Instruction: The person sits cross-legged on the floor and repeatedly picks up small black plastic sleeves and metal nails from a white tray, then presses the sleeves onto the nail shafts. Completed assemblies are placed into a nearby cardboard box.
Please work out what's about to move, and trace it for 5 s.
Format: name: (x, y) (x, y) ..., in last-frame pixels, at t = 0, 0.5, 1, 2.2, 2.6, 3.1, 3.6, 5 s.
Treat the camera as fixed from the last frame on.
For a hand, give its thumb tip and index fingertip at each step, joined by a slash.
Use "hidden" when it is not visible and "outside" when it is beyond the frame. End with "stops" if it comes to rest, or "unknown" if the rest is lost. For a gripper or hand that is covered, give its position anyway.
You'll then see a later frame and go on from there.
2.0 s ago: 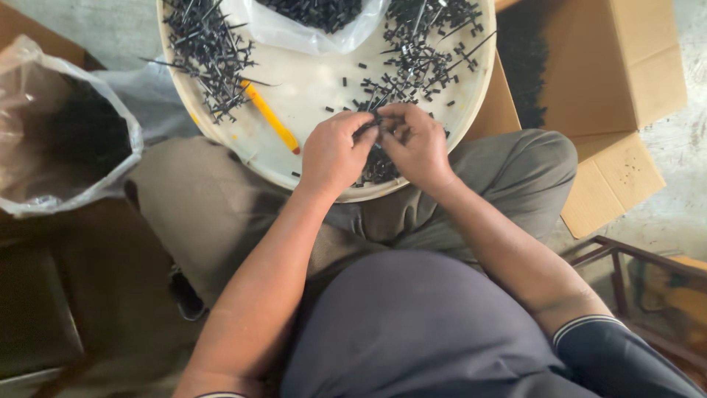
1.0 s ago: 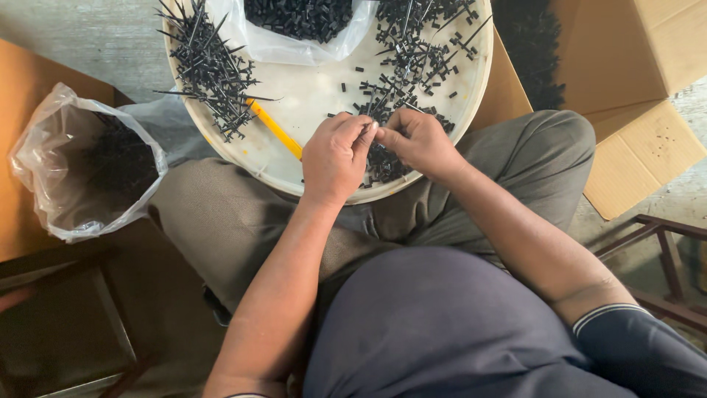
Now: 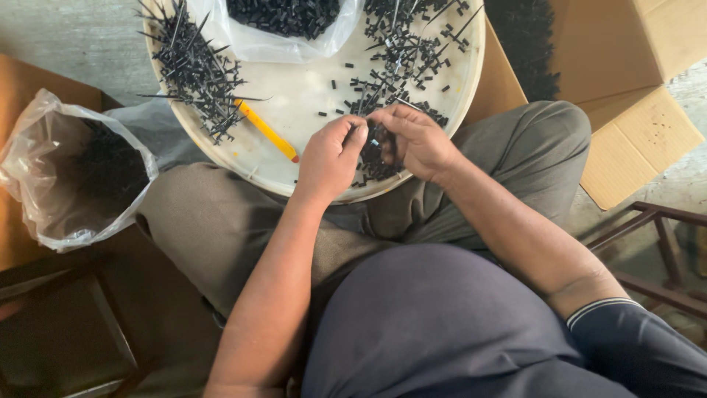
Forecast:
bunch of black plastic sprues: (351, 133) (366, 138) hidden (325, 128) (320, 123) (351, 138) (343, 135) (346, 142)
left hand: (366, 129)/(368, 125) (370, 132)/(365, 129) (360, 127)/(354, 131) (348, 120)/(336, 103) (341, 111)/(341, 109) (361, 121)/(357, 118) (355, 117)/(350, 115) (363, 124)/(353, 126)
right hand: (389, 115)/(377, 118) (382, 115)/(388, 128) (370, 136)/(377, 140) (365, 73)/(371, 76) (363, 119)/(368, 125) (369, 112)/(377, 115) (367, 119)/(367, 132) (378, 109)/(379, 122)

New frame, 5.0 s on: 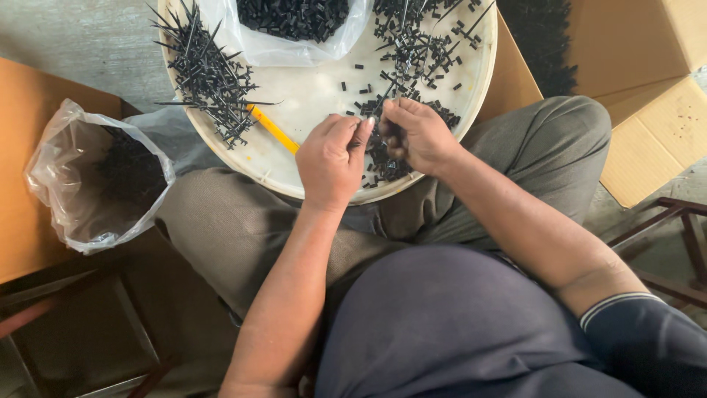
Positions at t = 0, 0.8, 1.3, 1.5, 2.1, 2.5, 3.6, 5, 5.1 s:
bunch of black plastic sprues: (356, 140) (325, 132) (331, 140) (353, 138) (363, 131) (369, 142) (342, 128) (345, 129) (347, 132)
left hand: (373, 122)/(363, 125) (302, 105)/(314, 114) (349, 117)/(344, 117) (374, 125)/(371, 112) (382, 125)/(377, 122) (381, 130)/(377, 126) (363, 105)/(357, 117) (360, 118)/(348, 135) (364, 120)/(350, 136)
right hand: (389, 106)/(389, 119) (382, 127)/(386, 123) (419, 100)/(418, 90) (423, 91)/(426, 87) (392, 125)/(391, 118) (395, 108)/(395, 121) (383, 135)/(385, 119) (373, 152)/(381, 144) (373, 143)/(382, 139)

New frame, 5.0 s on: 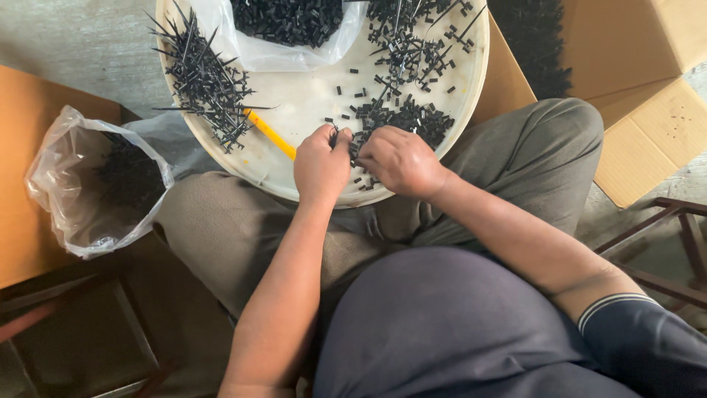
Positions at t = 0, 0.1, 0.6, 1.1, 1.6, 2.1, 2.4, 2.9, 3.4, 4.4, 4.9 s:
bunch of black plastic sprues: (335, 138) (337, 141) (316, 133) (328, 148) (354, 147) (344, 139) (346, 138) (358, 147) (349, 139) (334, 131) (345, 138)
left hand: (349, 127)/(338, 144) (352, 129)/(340, 145) (309, 111)/(316, 127) (338, 121)/(341, 123) (371, 139)/(367, 130) (361, 126)/(360, 126) (363, 127)/(359, 128) (367, 136)/(363, 132) (361, 128)/(358, 130) (347, 120)/(351, 129) (359, 129)/(359, 127)
right hand: (362, 159)/(369, 151) (363, 151)/(371, 147) (389, 128)/(393, 124) (391, 99)/(400, 91) (382, 127)/(384, 131) (370, 142)/(378, 133) (372, 139)/(380, 132) (383, 112)/(386, 131) (373, 134)/(381, 133) (395, 117)/(391, 116) (388, 122)/(381, 123)

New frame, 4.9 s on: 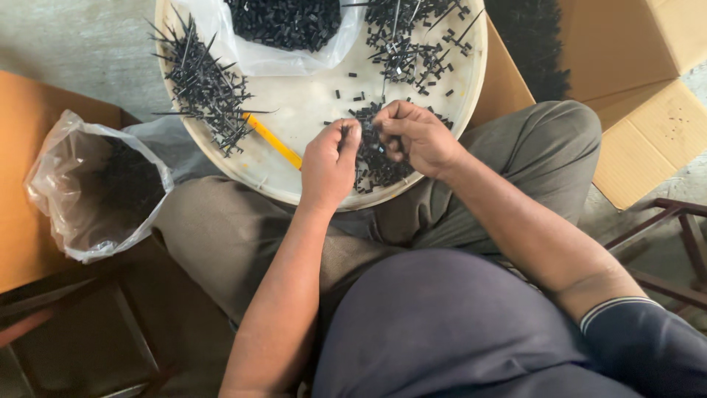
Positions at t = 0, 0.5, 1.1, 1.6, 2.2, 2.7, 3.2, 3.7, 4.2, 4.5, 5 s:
bunch of black plastic sprues: (344, 137) (350, 139) (353, 134) (305, 122) (312, 107) (320, 97) hidden hidden hidden hidden hidden
left hand: (358, 128)/(358, 126) (361, 128)/(359, 129) (357, 131)/(354, 126) (293, 109)/(303, 113) (320, 100)/(330, 115) (326, 82)/(309, 80) (372, 103)/(261, 57) (381, 140)/(399, 87) (373, 168)/(372, 122) (374, 177)/(373, 126) (385, 175)/(382, 126)
right hand: (386, 120)/(379, 122) (373, 133)/(381, 132) (374, 127)/(376, 138) (376, 127)/(382, 122) (363, 133)/(360, 127) (326, 106)/(321, 90) (270, 56)/(265, 36) (350, 127)/(338, 102) (352, 169)/(348, 140) (354, 172)/(367, 104) (354, 186)/(355, 156)

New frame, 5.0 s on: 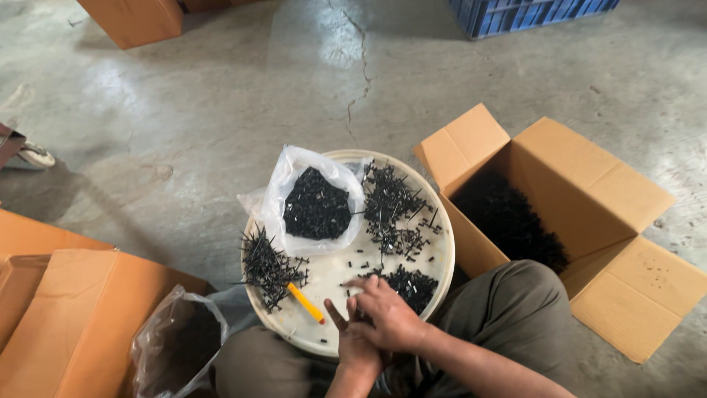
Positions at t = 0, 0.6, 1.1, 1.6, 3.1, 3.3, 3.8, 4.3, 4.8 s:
black plastic sprue with sleeves: hidden hidden hidden hidden (405, 246) (403, 252) (361, 287) (367, 279) (353, 285)
left hand: (393, 327)/(383, 286) (391, 316)/(378, 278) (388, 311)/(384, 288) (383, 324)/(375, 294) (353, 289)/(350, 286) (365, 289)/(358, 282) (363, 288)/(361, 285) (362, 281)/(362, 279) (358, 283)/(358, 283)
right hand: (357, 329)/(356, 306) (351, 318)/(336, 284) (340, 322)/(332, 288) (380, 314)/(365, 282) (404, 247)/(403, 242) (403, 253)/(403, 249) (369, 287)/(366, 276) (374, 288)/(375, 275) (382, 280)/(375, 265)

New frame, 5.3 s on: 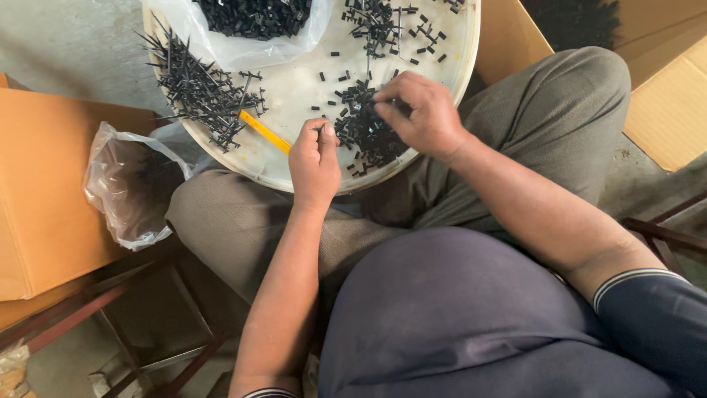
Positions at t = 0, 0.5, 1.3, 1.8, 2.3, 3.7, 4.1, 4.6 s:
black plastic sprue with sleeves: (329, 133) (357, 132) (332, 132) (352, 134) (363, 138) (322, 149) hidden hidden
black plastic sprue with sleeves: hidden hidden hidden hidden hidden (391, 73) (370, 91) (340, 117)
left hand: (333, 125)/(334, 126) (354, 136)/(350, 134) (335, 126)/(334, 142) (346, 129)/(341, 138) (365, 139)/(355, 142) (314, 125)/(324, 123) (337, 128)/(338, 118) (346, 126)/(344, 125)
right hand: (378, 109)/(379, 98) (369, 122)/(374, 118) (365, 144)/(375, 137) (365, 134)/(364, 128) (364, 116)/(376, 135) (396, 73)/(399, 68) (369, 86)/(376, 78) (358, 103)/(358, 97)

